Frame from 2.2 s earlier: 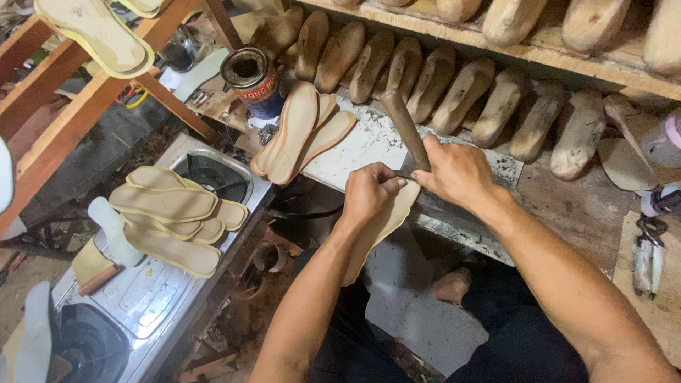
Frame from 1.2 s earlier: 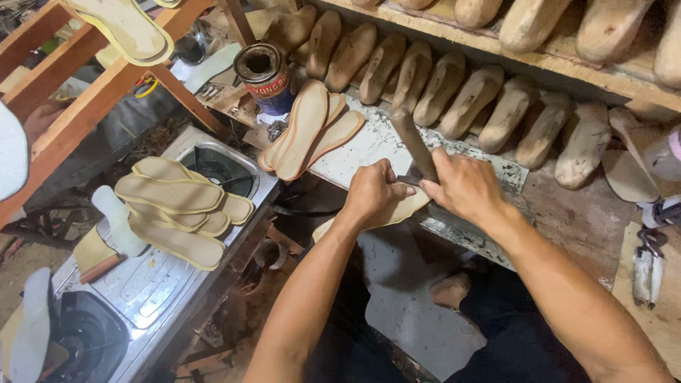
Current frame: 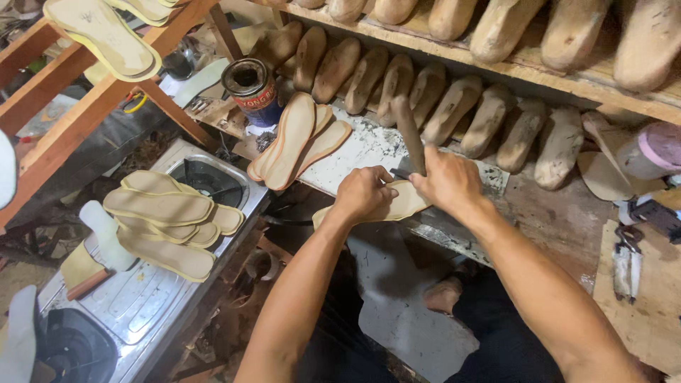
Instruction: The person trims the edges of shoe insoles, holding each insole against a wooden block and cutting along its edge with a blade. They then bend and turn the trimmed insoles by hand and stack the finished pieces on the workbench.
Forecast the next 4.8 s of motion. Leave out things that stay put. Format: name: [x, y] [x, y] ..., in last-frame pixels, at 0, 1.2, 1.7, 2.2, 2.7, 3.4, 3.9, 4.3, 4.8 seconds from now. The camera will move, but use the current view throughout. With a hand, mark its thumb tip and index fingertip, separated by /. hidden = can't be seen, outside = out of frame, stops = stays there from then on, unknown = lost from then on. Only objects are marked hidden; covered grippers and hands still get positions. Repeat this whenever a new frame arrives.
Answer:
wooden-handled cobbler's hammer: [413, 141] [408, 146] [406, 160] [435, 132] [427, 141] [425, 136] [419, 139] [424, 148] [424, 154]
beige and orange insole: [380, 207] [397, 200] [397, 203] [419, 187] [417, 189] [420, 187] [421, 188] [422, 194] [424, 202]
right hand: [410, 180]/[431, 159] [412, 179]/[428, 157] [410, 192]/[425, 164] [427, 167]/[446, 156] [424, 174]/[443, 157] [418, 171]/[438, 158] [417, 175]/[436, 159] [420, 186]/[440, 169] [418, 193]/[436, 173]

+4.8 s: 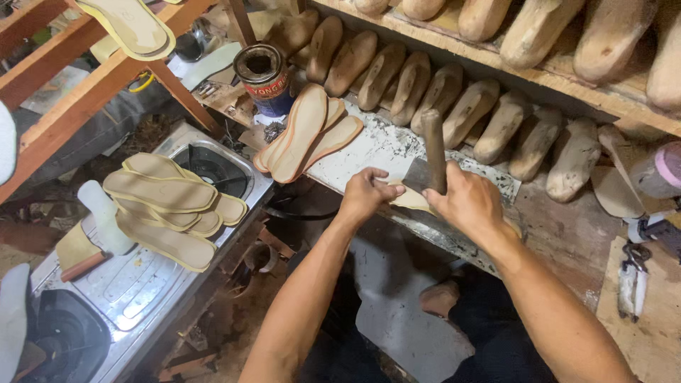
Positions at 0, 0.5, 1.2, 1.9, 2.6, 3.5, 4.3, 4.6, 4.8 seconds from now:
wooden-handled cobbler's hammer: [435, 157] [443, 145] [441, 172] [437, 152] [447, 165] [429, 139] [438, 137] [431, 147] [430, 139]
beige and orange insole: [431, 205] [440, 219] [427, 214] [442, 235] [410, 245] [381, 236] [383, 235] [378, 235] [375, 228]
right hand: [426, 196]/[446, 177] [427, 190]/[450, 167] [427, 200]/[453, 188] [429, 191]/[451, 173] [432, 198]/[459, 183] [417, 177]/[441, 163] [424, 179]/[449, 168] [421, 187]/[443, 170] [422, 181]/[442, 163]

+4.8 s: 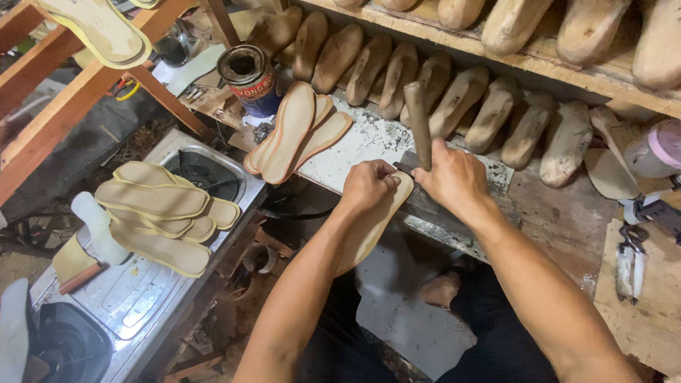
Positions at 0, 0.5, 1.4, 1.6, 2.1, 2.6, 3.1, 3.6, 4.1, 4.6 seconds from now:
wooden-handled cobbler's hammer: [421, 131] [426, 142] [418, 131] [412, 142] [417, 151] [452, 135] [425, 153] [429, 148] [416, 142] [433, 134]
beige and orange insole: [371, 223] [366, 218] [359, 188] [360, 189] [359, 192] [380, 195] [391, 196] [391, 196] [392, 197] [404, 190]
left hand: [397, 178]/[392, 175] [396, 181]/[387, 170] [396, 190]/[392, 177] [399, 191]/[387, 179] [400, 194]/[387, 182] [382, 189]/[387, 177] [395, 187]/[394, 180] [397, 187]/[390, 183] [395, 183]/[385, 183] [387, 194]/[391, 175]
right hand: [416, 174]/[435, 155] [426, 182]/[444, 159] [414, 172]/[435, 156] [413, 178]/[429, 153] [415, 187]/[435, 164] [435, 171]/[457, 153] [428, 177]/[438, 149] [431, 185]/[437, 158] [418, 177]/[436, 160] [426, 169]/[444, 150]

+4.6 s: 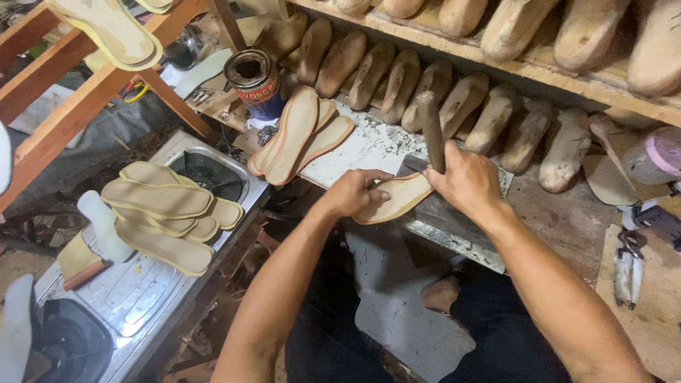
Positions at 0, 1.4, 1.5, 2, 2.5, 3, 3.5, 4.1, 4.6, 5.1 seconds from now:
wooden-handled cobbler's hammer: [434, 138] [424, 148] [421, 138] [421, 163] [425, 170] [432, 149] [423, 151] [486, 173] [480, 182] [480, 182]
beige and orange insole: [404, 194] [417, 199] [419, 195] [421, 201] [422, 202] [435, 216] [442, 227] [394, 235] [355, 292] [384, 284]
left hand: [388, 197]/[392, 178] [386, 196]/[384, 185] [392, 195]/[387, 188] [387, 190]/[381, 185] [374, 189]/[376, 184] [387, 180]/[387, 170] [393, 186]/[381, 164] [358, 195]/[360, 184] [311, 209]/[330, 196] [355, 233]/[368, 233]
right hand: [426, 172]/[445, 155] [419, 189]/[430, 162] [413, 176]/[434, 160] [418, 194]/[436, 171] [417, 194]/[434, 173] [424, 186]/[446, 168] [423, 191]/[442, 172] [467, 208]/[494, 187] [416, 297]/[411, 272] [392, 334]/[392, 326]

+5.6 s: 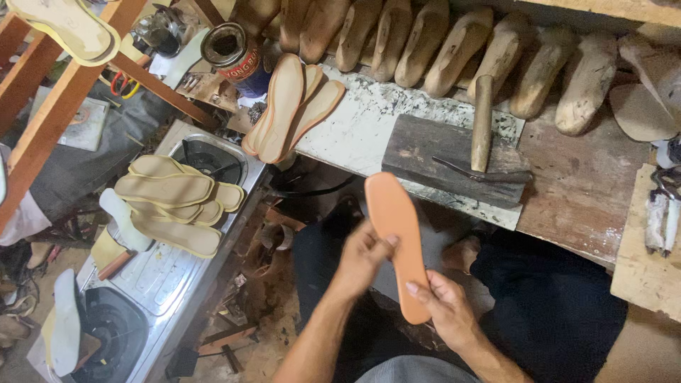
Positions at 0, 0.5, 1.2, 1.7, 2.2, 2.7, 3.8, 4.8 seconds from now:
beige and orange insole: [400, 245] [281, 142] [273, 107] stops
beige and orange insole with yellow rim: [163, 188] [163, 188] [163, 188] [169, 184] [170, 186] [151, 201] [199, 224] [384, 251]
left hand: [395, 237]/[398, 227] [289, 175]/[287, 156] [309, 226]/[299, 213] [201, 191]/[183, 171] [197, 170]/[201, 157] [145, 204]/[147, 200] [215, 218]/[205, 220] [382, 247]/[381, 233]
right hand: [413, 286]/[405, 283] [423, 289]/[417, 268] [423, 283]/[422, 268] [398, 279]/[399, 263] [397, 288]/[398, 271] [394, 286]/[396, 266] [374, 270]/[376, 252] [430, 259]/[420, 251]

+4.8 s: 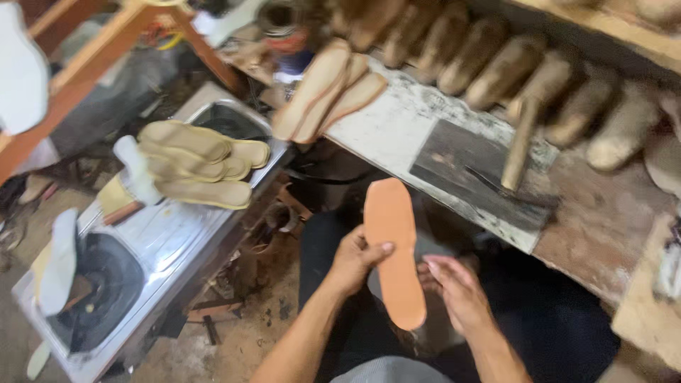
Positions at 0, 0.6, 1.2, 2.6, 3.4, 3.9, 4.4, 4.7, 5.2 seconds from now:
beige and orange insole with yellow rim: [394, 251] [403, 280] [424, 281] [416, 278] [401, 302] [398, 304] [396, 305] [400, 305] [406, 307]
left hand: [389, 247]/[390, 234] [392, 264]/[402, 254] [405, 263]/[414, 267] [405, 251]/[408, 248] [396, 246]/[397, 248] [407, 265]/[406, 265] [398, 256]/[398, 258] [396, 253]/[398, 253] [406, 258]/[408, 257]
right hand: [432, 268]/[422, 259] [421, 279]/[413, 279] [426, 275]/[423, 266] [435, 267]/[437, 262] [427, 265]/[423, 261] [419, 256]/[422, 248] [448, 246]/[430, 251] [428, 254]/[425, 254] [445, 241]/[437, 245]

